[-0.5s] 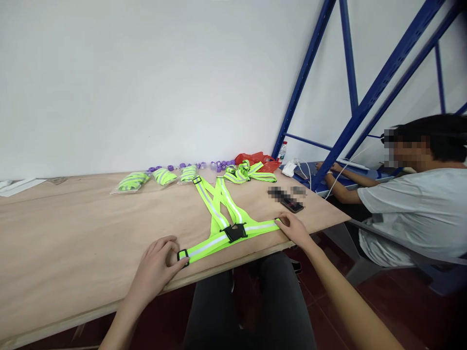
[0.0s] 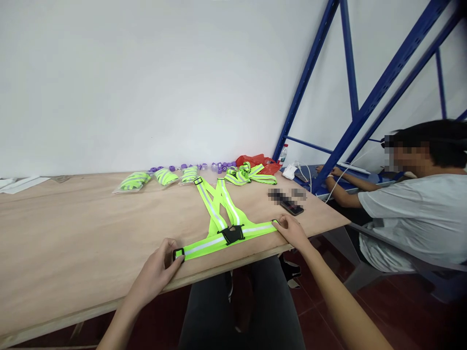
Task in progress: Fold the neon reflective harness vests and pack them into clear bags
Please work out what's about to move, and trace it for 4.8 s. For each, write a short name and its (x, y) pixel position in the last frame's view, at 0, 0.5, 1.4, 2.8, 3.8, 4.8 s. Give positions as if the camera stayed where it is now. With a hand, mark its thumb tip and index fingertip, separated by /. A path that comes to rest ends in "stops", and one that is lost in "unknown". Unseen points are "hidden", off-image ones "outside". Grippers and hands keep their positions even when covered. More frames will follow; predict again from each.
neon reflective harness vest: (228, 227) (227, 225) (226, 220) (229, 220) (226, 212) (224, 216)
left hand: (183, 254)/(177, 253) (182, 246)/(185, 251) (186, 246)/(195, 242) (196, 240)/(197, 226) (212, 224)/(204, 203) (202, 221)/(198, 215)
right hand: (274, 222)/(281, 225) (270, 219)/(280, 225) (272, 225)/(268, 219) (266, 223)/(263, 214) (244, 227)/(232, 223) (231, 240)/(222, 234)

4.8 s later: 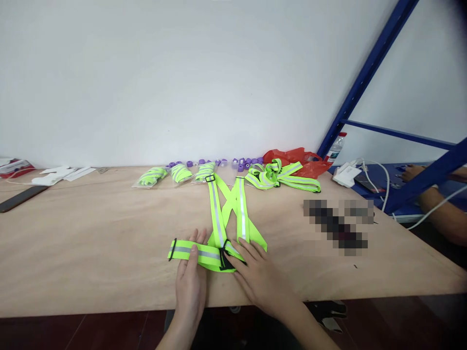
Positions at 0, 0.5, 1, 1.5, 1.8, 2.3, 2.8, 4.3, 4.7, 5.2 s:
neon reflective harness vest: (229, 234) (237, 231) (244, 234) (237, 234) stops
left hand: (195, 240)/(198, 227) (233, 240)/(239, 229) (254, 265)/(259, 247) (236, 268)/(242, 250) (239, 270)/(243, 254) (239, 268)/(242, 260) (240, 268)/(247, 248) (254, 287)/(261, 264) (251, 283)/(260, 267) (271, 290)/(273, 259)
right hand: (235, 270)/(225, 257) (254, 256)/(255, 230) (300, 266)/(302, 246) (280, 265)/(261, 250) (267, 259)/(250, 249) (268, 265)/(258, 256) (273, 269)/(263, 262) (274, 269)/(264, 263) (271, 269)/(264, 265) (277, 271)/(261, 260)

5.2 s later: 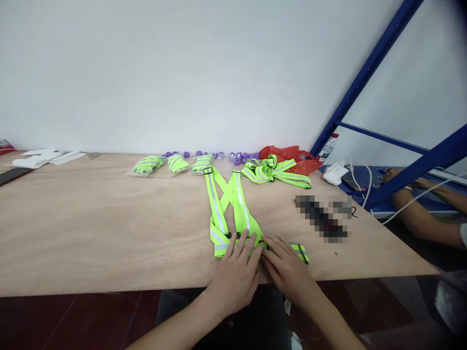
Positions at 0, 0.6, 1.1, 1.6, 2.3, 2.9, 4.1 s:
left hand: (262, 272)/(265, 245) (268, 278)/(274, 253) (268, 278)/(273, 256) (264, 278)/(268, 255) (268, 274)/(274, 249) (267, 276)/(270, 247) (214, 254)/(222, 239)
right hand: (268, 256)/(254, 247) (304, 263)/(296, 241) (307, 255)/(302, 240) (308, 252)/(301, 238) (306, 251)/(300, 238) (295, 239)/(291, 222) (217, 255)/(212, 240)

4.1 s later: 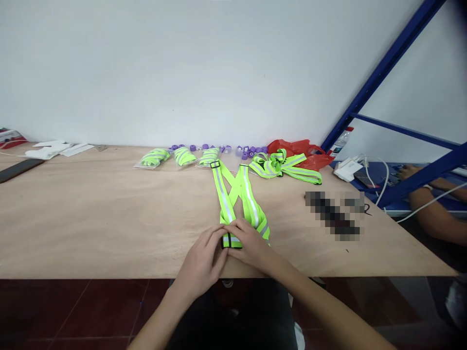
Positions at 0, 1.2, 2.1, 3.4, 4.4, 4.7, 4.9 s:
neon reflective harness vest: (240, 214) (240, 215) (240, 215) (241, 216) (242, 239) stops
left hand: (223, 248)/(231, 233) (228, 249)/(234, 242) (238, 247)/(238, 241) (235, 246)/(237, 234) (231, 274)/(234, 262) (230, 275)/(235, 264) (235, 274)/(235, 262)
right hand: (225, 249)/(220, 233) (262, 249)/(254, 243) (257, 213)/(257, 210) (256, 250)/(254, 224) (259, 273)/(248, 252) (262, 275)/(250, 258) (264, 273)/(250, 254)

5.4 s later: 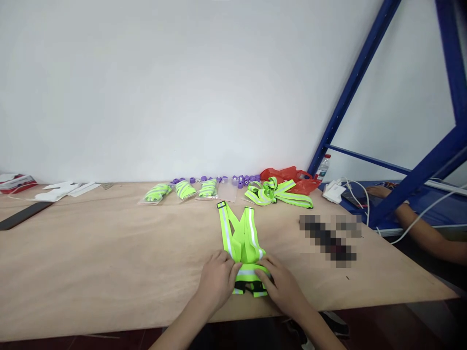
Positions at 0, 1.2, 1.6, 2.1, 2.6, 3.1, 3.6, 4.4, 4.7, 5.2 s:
neon reflective harness vest: (244, 256) (240, 260) (242, 262) (242, 260) (242, 258) (244, 261) (246, 271) (245, 261) stops
left hand: (237, 263)/(235, 272) (256, 239)/(261, 229) (251, 221)/(256, 214) (249, 212)/(253, 211) (247, 239)/(252, 241) (234, 305)/(240, 274) (240, 309)/(242, 294) (239, 269)/(242, 263) (233, 257)/(233, 256) (238, 285)/(234, 263)
right hand: (258, 268)/(254, 269) (260, 301)/(231, 275) (256, 306)/(234, 280) (260, 302)/(238, 283) (262, 300)/(236, 278) (256, 305)/(245, 285) (265, 308)/(255, 298) (258, 268)/(251, 264) (255, 259)/(253, 258) (260, 272)/(255, 269)

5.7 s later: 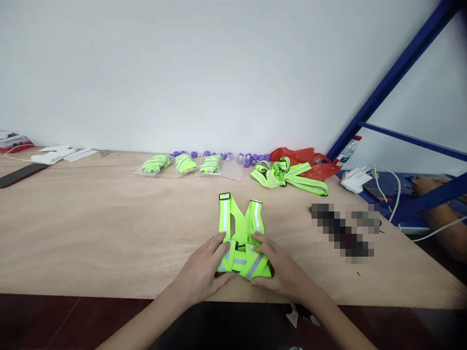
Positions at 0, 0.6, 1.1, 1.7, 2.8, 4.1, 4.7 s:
neon reflective harness vest: (243, 246) (243, 246) (241, 245) (242, 246) (240, 224) (241, 219) (242, 219)
left hand: (230, 272)/(232, 249) (231, 270)/(233, 244) (232, 271)/(235, 245) (232, 270)/(234, 249) (235, 221)/(227, 227) (236, 219)/(234, 213) (239, 238)/(238, 217)
right hand: (252, 280)/(253, 258) (251, 275)/(243, 248) (255, 265)/(254, 243) (252, 280)/(239, 260) (251, 222)/(248, 227) (247, 232)/(245, 221) (247, 228)/(246, 220)

